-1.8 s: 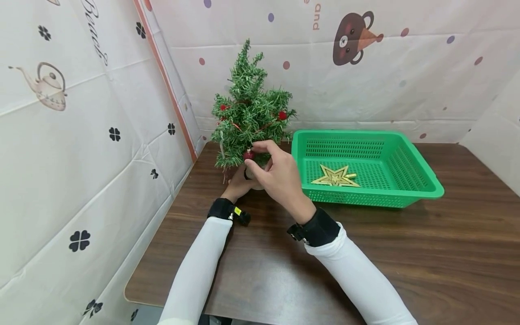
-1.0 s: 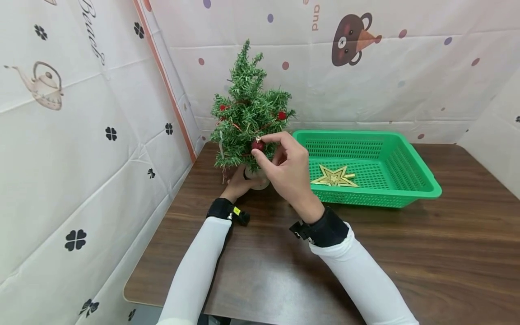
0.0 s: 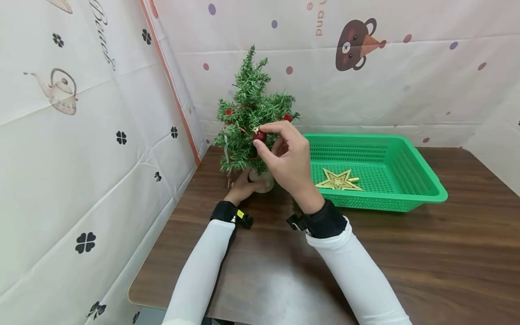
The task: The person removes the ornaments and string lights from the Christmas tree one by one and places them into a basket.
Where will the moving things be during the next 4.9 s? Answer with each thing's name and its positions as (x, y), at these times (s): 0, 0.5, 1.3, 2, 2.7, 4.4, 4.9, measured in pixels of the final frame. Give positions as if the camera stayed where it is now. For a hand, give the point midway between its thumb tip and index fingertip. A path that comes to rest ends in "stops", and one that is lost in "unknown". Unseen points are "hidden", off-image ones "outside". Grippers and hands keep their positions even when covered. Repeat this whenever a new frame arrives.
dark red ball ornament: (259, 135) (284, 127) (328, 152) (332, 183) hidden (331, 187) (331, 187)
right hand: (257, 135) (283, 125) (329, 154) (334, 183) (333, 186) (245, 194) (244, 178)

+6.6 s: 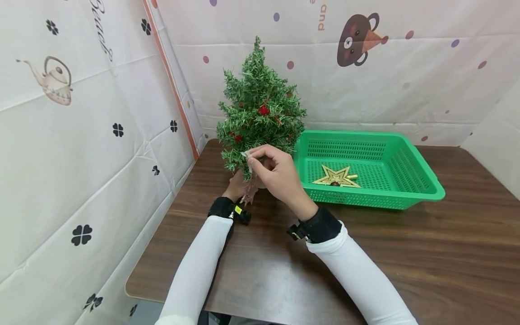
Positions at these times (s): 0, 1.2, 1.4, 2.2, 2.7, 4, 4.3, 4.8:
pink glitter snowflake ornament with ribbon: (250, 188) (305, 169) (321, 166) (339, 169) (358, 168) (335, 177) stops
right hand: (250, 159) (311, 125) (333, 117) (364, 122) (354, 139) (336, 182) stops

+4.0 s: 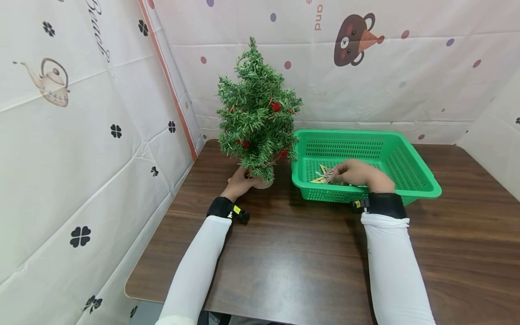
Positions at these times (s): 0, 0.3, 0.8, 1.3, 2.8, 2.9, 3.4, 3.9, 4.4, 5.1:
right hand: (334, 181) (333, 182) (333, 178) (329, 159) (308, 163) (306, 164) (296, 173) (287, 183) (283, 193) (277, 199)

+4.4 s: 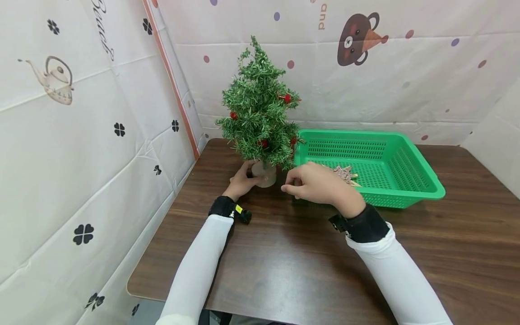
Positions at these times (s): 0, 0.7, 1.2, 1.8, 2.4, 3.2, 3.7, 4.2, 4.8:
right hand: (286, 192) (279, 199) (279, 199) (278, 199) (279, 198) (277, 191) (274, 190) (268, 188) (268, 188)

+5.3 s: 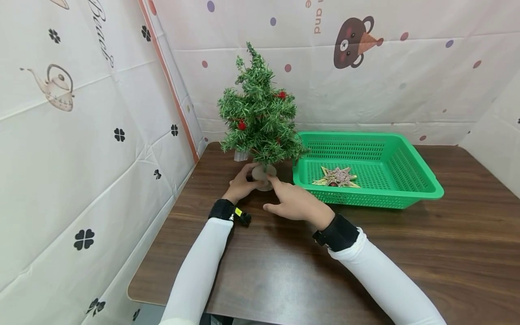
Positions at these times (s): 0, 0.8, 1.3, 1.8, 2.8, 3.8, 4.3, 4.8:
right hand: (266, 191) (263, 189) (267, 188) (269, 180) (271, 176) stops

